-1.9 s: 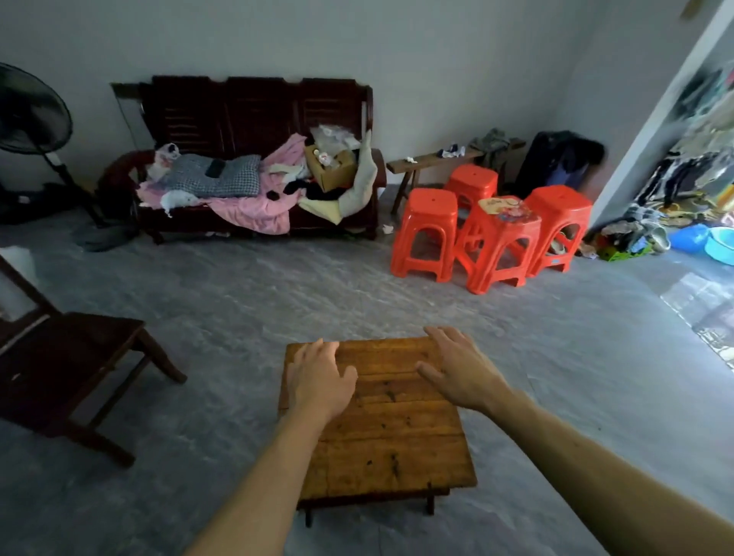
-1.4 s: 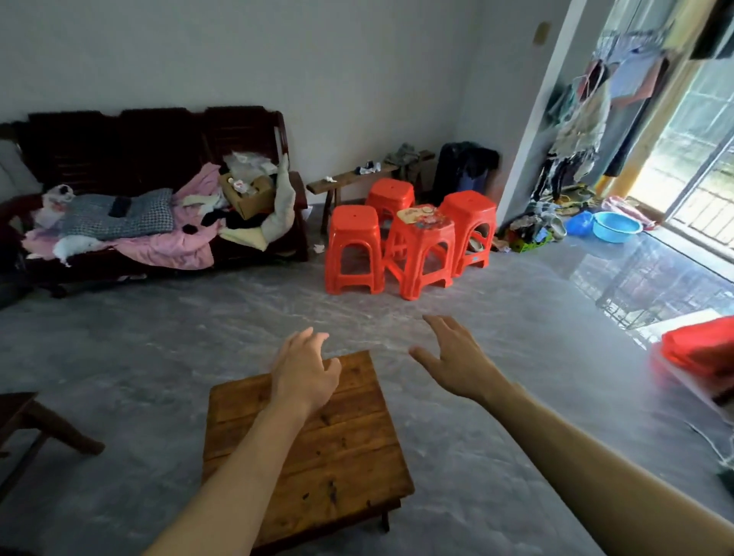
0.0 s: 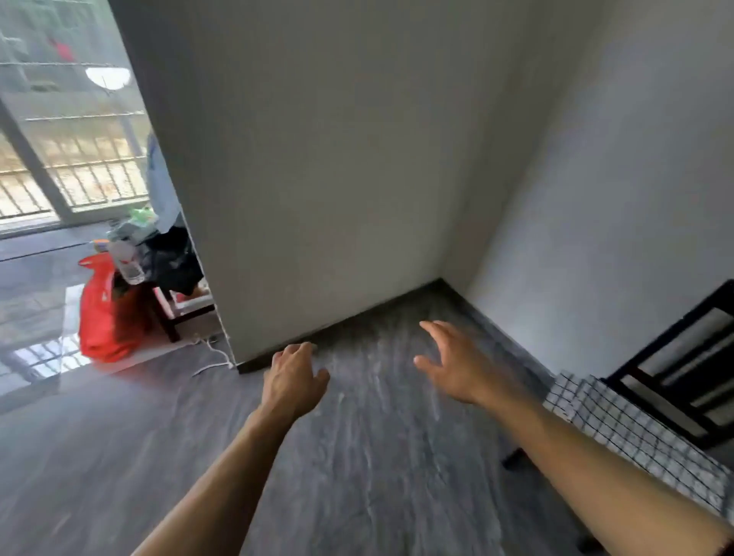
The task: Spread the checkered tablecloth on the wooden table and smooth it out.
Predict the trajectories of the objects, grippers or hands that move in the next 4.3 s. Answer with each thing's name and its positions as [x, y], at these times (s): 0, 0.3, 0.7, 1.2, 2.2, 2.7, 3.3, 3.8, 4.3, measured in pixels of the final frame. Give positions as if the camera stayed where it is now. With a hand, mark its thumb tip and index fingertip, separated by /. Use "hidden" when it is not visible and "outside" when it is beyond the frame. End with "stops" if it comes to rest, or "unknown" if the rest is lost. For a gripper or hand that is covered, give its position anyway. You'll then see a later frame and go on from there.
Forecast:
left hand: [325, 369]/[311, 345] [426, 346]/[419, 324] [478, 323]/[469, 309] [564, 308]/[564, 300] [653, 314]/[651, 318] [629, 354]/[638, 363] [579, 392]/[598, 406] [587, 392]/[595, 401] [628, 395]/[629, 396]
right hand: [415, 357]/[425, 321] [511, 352]/[527, 330] [571, 351]/[584, 335] [627, 347]/[653, 338] [684, 381]/[716, 395] [629, 392]/[650, 414] [571, 412]/[595, 429] [564, 410]/[591, 428] [601, 433]/[596, 432]

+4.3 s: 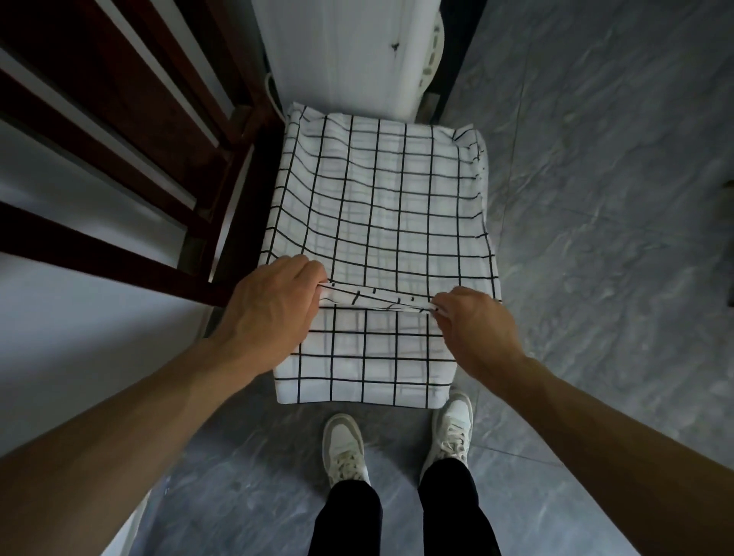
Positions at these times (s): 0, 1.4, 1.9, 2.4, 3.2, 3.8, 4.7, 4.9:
white checkered tablecloth: [382, 246] outside outside outside outside outside outside outside

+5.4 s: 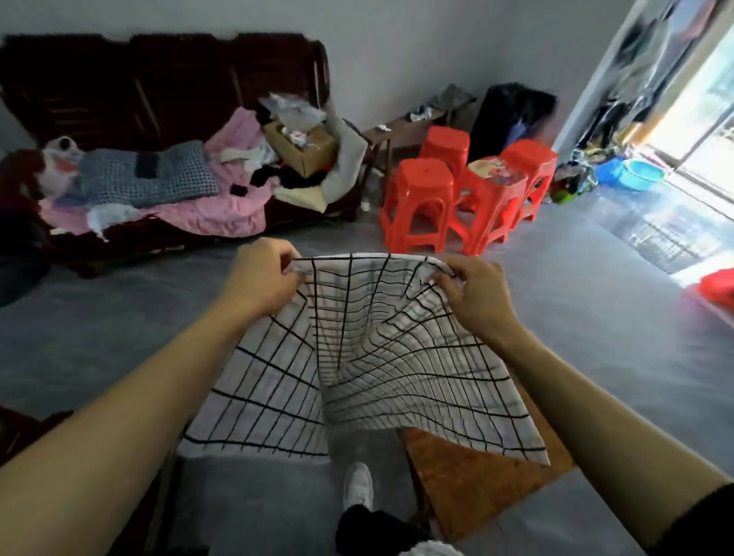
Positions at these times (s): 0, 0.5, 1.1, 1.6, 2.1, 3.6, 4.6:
white checkered tablecloth: [361, 355] [383, 306] [445, 278] [518, 270] [551, 285] [573, 351] [498, 381]
left hand: [302, 270]/[302, 268] [364, 180]/[368, 180] [444, 147]/[439, 146] [536, 140]/[535, 142] [578, 176]/[582, 174] [546, 245]/[562, 242] [422, 315]/[439, 320]
right hand: [435, 271]/[433, 277] [452, 251]/[457, 250] [527, 210]/[535, 215] [615, 243]/[613, 248] [681, 245]/[679, 252] [672, 394]/[691, 396] [530, 493]/[544, 491]

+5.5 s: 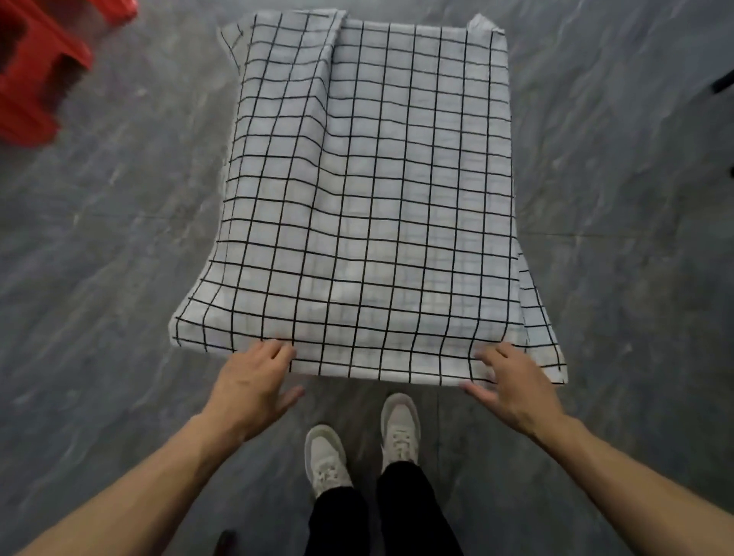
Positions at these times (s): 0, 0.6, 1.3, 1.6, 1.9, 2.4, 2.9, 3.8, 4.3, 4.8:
white checkered tablecloth: [373, 206] [376, 203] [376, 203] [376, 203] [376, 203] [379, 178] [376, 152] [371, 139] stops
left hand: [296, 400]/[288, 367] [354, 312]/[339, 255] [353, 121]/[348, 101] [360, 73]/[356, 52] [340, 20]/[340, 6] [311, 8]/[311, 11] outside [332, 47]/[327, 20] [277, 31]/[250, 10] [374, 41]/[362, 23]
right hand: [463, 388]/[475, 360] [434, 316]/[442, 256] [391, 113]/[404, 88] [375, 70]/[386, 46] [362, 32]/[378, 16] [363, 44]/[381, 21] [364, 45]/[381, 22] [363, 45]/[381, 21] [360, 39]/[380, 22] [440, 18]/[451, 1]

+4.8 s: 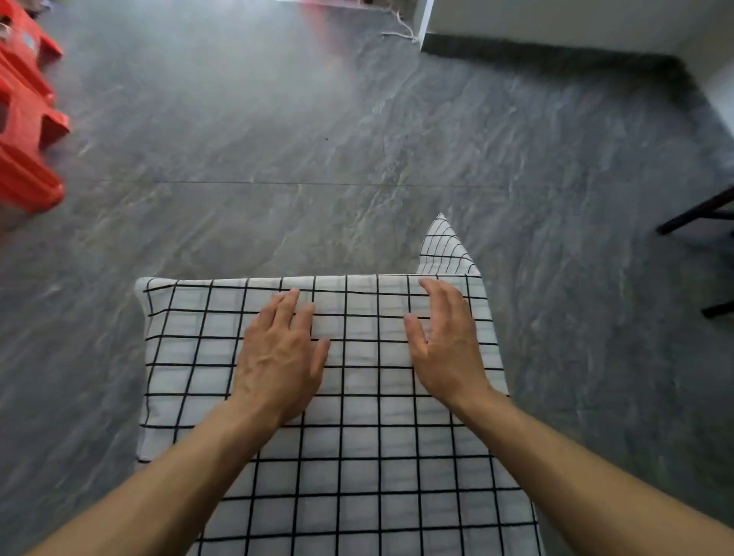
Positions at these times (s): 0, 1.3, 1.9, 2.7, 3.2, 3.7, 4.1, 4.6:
white checkered tablecloth: [333, 430] [347, 413] [349, 406] [335, 419] [337, 445] [333, 453] [335, 452] [337, 461]
left hand: [328, 338]/[311, 304] [399, 312]/[391, 277] [307, 279]/[303, 269] [222, 333]/[212, 317] [165, 363]/[158, 378] [153, 367]/[147, 381] [135, 401]/[128, 417] [126, 412]/[125, 429]
right hand: [411, 312]/[421, 280] [492, 287]/[494, 296] [491, 287]/[492, 296] [357, 335]/[366, 305] [264, 397]/[277, 335] [260, 398]/[270, 334] [255, 417]/[256, 351] [247, 426]/[247, 360]

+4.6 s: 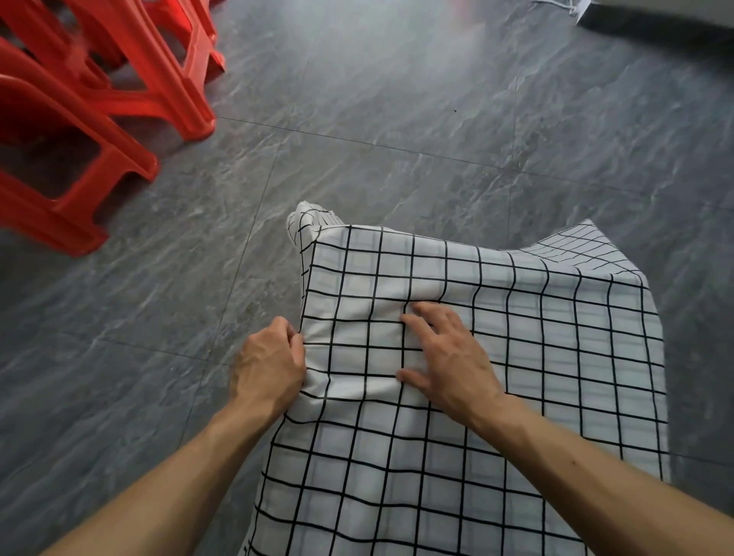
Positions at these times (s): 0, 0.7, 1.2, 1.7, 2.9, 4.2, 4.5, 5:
white checkered tablecloth: [459, 424] [450, 404] [438, 396] stops
left hand: [296, 328]/[293, 342] [295, 315]/[290, 329] [351, 285]/[329, 249] [465, 284]/[461, 249] [604, 319]/[602, 277] [643, 399]/[668, 375] [638, 424]/[662, 399] [651, 502]/[705, 487]
right hand: [393, 369]/[400, 310] [424, 335]/[454, 258] [436, 326]/[479, 249] [443, 321]/[479, 248] [638, 323]/[662, 301] [644, 409]/[659, 397] [663, 438]/[671, 416] outside

